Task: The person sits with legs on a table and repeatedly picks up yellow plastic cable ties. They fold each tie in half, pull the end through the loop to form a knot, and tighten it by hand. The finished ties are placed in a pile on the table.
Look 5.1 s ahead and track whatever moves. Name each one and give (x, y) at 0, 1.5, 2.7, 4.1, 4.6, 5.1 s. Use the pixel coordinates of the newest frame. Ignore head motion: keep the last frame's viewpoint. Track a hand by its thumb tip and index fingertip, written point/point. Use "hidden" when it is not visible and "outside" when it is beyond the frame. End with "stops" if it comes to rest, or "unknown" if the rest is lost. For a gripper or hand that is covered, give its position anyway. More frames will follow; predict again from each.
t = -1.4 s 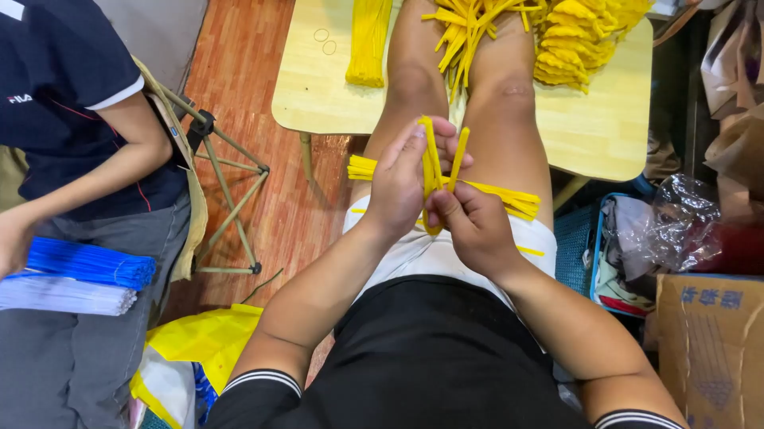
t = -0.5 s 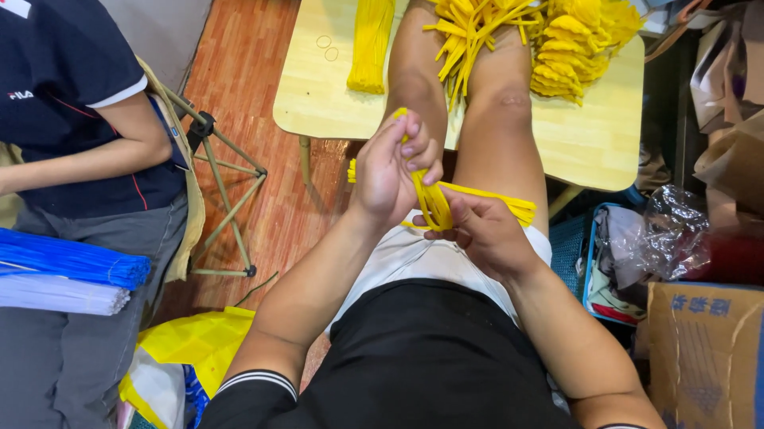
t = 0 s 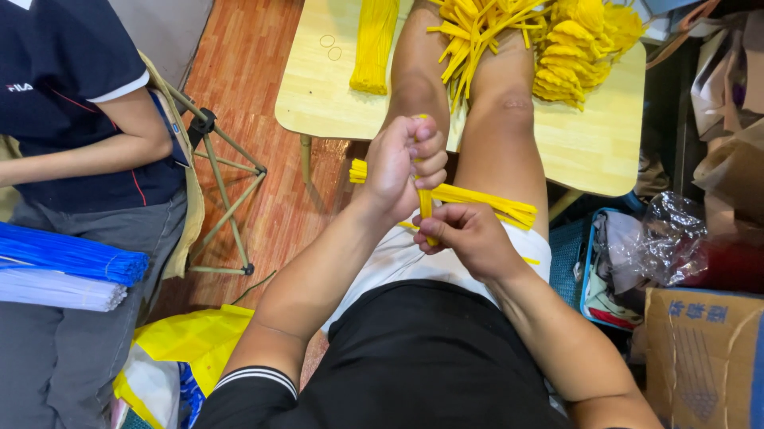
small bunch of yellow pipe cleaners: (425, 191) (447, 187) (430, 232) (427, 180) (450, 199) (467, 209)
single yellow pipe cleaner: (415, 228) (415, 228) (440, 231) (468, 235) (485, 250) (507, 237)
left hand: (423, 122)/(418, 135) (443, 145)/(450, 165) (429, 247)/(421, 244) (428, 191)/(456, 176) (451, 208)/(473, 210) (459, 208)/(502, 195)
right hand: (418, 223)/(416, 222) (450, 192)/(451, 170) (437, 249)/(434, 243) (486, 264)/(484, 276) (487, 254)/(480, 246) (496, 222)/(488, 225)

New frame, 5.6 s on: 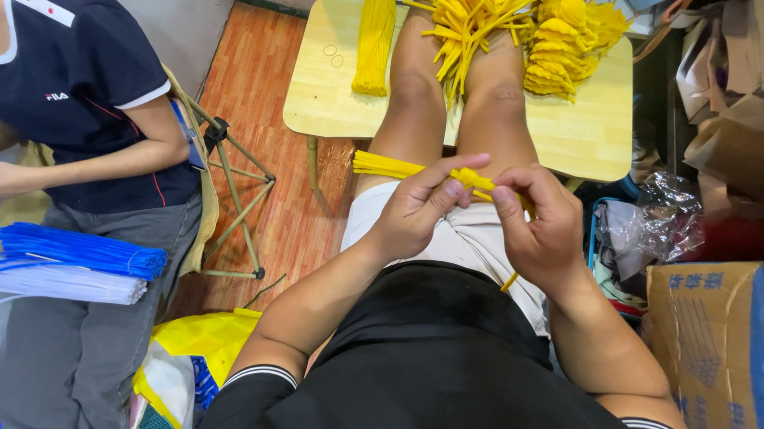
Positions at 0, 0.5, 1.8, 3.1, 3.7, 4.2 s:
small bunch of yellow pipe cleaners: (462, 179) (425, 151) (440, 191) (446, 175) (454, 176) (459, 189)
single yellow pipe cleaner: (492, 191) (492, 185) (468, 220) (468, 172) (484, 170) (486, 211)
left hand: (457, 183)/(485, 157) (426, 161)/(446, 144) (466, 179)/(474, 185) (447, 176)/(450, 182) (452, 167)/(451, 162) (463, 193)/(470, 201)
right hand: (501, 181)/(497, 181) (495, 199)/(509, 169) (460, 157)/(453, 152) (461, 168)/(463, 167) (467, 169)/(461, 180) (473, 185)/(474, 193)

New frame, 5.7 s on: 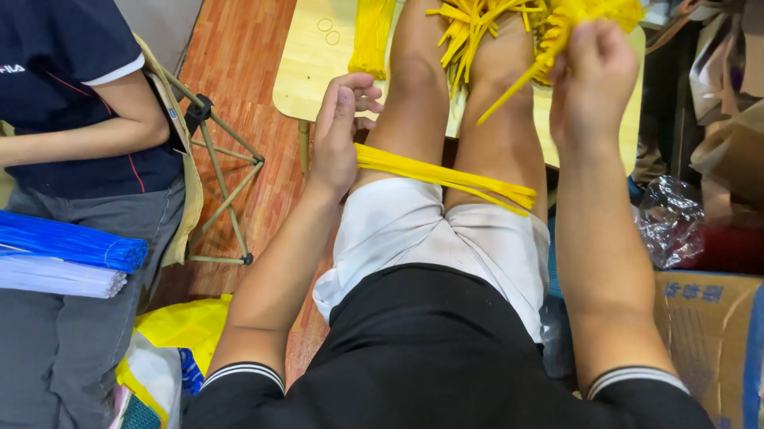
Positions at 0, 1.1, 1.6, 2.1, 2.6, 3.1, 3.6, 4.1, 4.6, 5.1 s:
small bunch of yellow pipe cleaners: hidden (434, 154) (455, 152) (541, 91) (445, 179) (444, 182) (443, 150) (439, 153) (442, 171) (456, 183)
single yellow pipe cleaner: hidden hidden hidden (440, 189) (446, 206) stops
left hand: (344, 90)/(372, 82) (352, 116)/(356, 117) (420, 158)/(414, 138) (434, 179)/(438, 184) (389, 132)/(422, 112) (417, 115)/(437, 121) (440, 128)/(467, 119) (433, 116)/(447, 126) (438, 89)/(444, 112) (462, 119)/(467, 136)
right hand: (580, 19)/(581, 41) (451, 167)/(455, 161) (465, 162)/(467, 157) (541, 109)/(549, 103) (462, 204)/(454, 193) (461, 190)/(452, 199) (452, 182)/(443, 201) (451, 196)/(445, 188) (453, 199)/(452, 202) (462, 190)/(444, 191)

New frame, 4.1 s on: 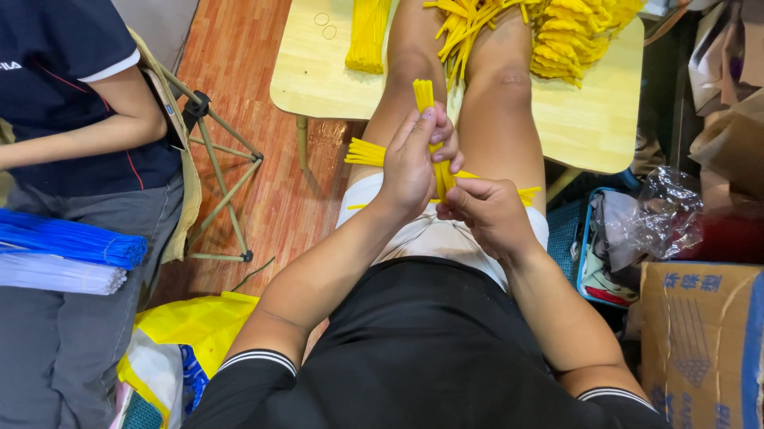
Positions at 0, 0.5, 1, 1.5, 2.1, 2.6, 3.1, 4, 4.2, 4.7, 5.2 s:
small bunch of yellow pipe cleaners: (436, 149) (439, 167) (453, 178) (468, 150) (457, 162) (440, 162) (431, 190) (469, 129) (484, 146) (467, 138) (473, 139)
single yellow pipe cleaner: (439, 200) (439, 200) (439, 200) (439, 200) (439, 200) (447, 197) (440, 191) (501, 170) (511, 174) (505, 164) (503, 166)
left hand: (429, 111)/(443, 121) (434, 84)/(440, 107) (458, 114)/(463, 132) (474, 151)/(496, 146) (462, 137)/(467, 158) (459, 153)/(458, 144) (425, 189)/(420, 191) (464, 133)/(492, 125) (478, 150)/(496, 162) (459, 146)/(488, 143) (465, 146)/(495, 145)
right hand: (449, 191)/(442, 184) (451, 195)/(449, 198) (459, 185)/(440, 186) (460, 179)/(473, 201) (454, 187)/(447, 180) (451, 184)/(451, 177) (440, 194)/(448, 189) (507, 192)/(501, 174) (498, 175)/(490, 159) (501, 175)/(497, 175) (500, 176)/(494, 179)

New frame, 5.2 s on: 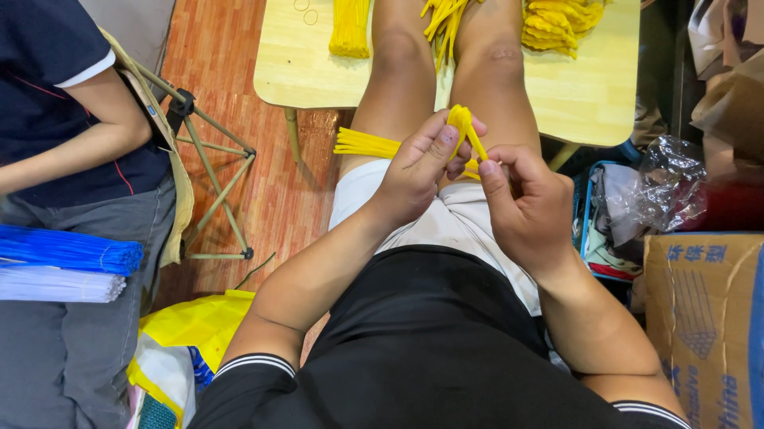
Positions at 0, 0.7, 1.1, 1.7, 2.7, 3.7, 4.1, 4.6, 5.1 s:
small bunch of yellow pipe cleaners: (458, 122) (478, 144) (482, 147) (481, 149) (471, 139) (447, 148) (447, 160) (472, 155) (440, 161)
single yellow pipe cleaner: (480, 151) (517, 170) (514, 173) (500, 167) (489, 167) (479, 198) (473, 205) (517, 122) (504, 125)
left hand: (451, 129)/(482, 126) (473, 152)/(490, 132) (483, 154)/(500, 131) (470, 145)/(490, 132) (466, 144)/(478, 128) (473, 145)/(478, 149) (474, 152)/(477, 158) (482, 148)/(480, 164) (444, 160)/(443, 168)
right hand: (489, 158)/(482, 162) (501, 146)/(503, 156) (503, 149)/(502, 159) (499, 150)/(497, 159) (493, 159)/(499, 161) (491, 121)/(490, 108) (460, 126)/(455, 116) (671, 42)/(640, 36) (586, 85)/(658, 24)

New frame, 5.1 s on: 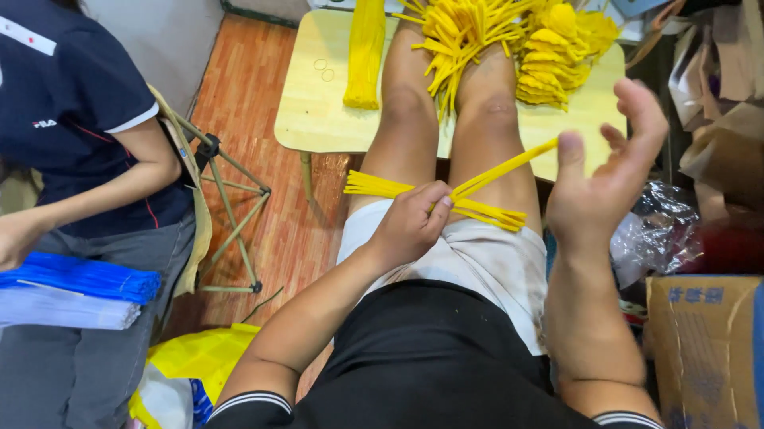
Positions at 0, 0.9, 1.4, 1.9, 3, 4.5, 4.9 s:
small bunch of yellow pipe cleaners: (444, 200) (461, 201) (465, 220) (464, 206) (461, 209) hidden hidden
single yellow pipe cleaner: (501, 169) (506, 181) (505, 249) (497, 186) (481, 200) hidden hidden
left hand: (447, 199)/(446, 207) (459, 189)/(455, 181) (466, 227)/(461, 235) (468, 212)/(456, 217) (459, 216)/(458, 220) (366, 154)/(372, 156) (377, 163)/(383, 166)
right hand: (569, 136)/(625, 89) (467, 186)/(465, 192) (481, 231)/(482, 221) (471, 204)/(474, 202) (464, 212)/(469, 210) (426, 197)/(424, 191) (421, 202)/(425, 201)

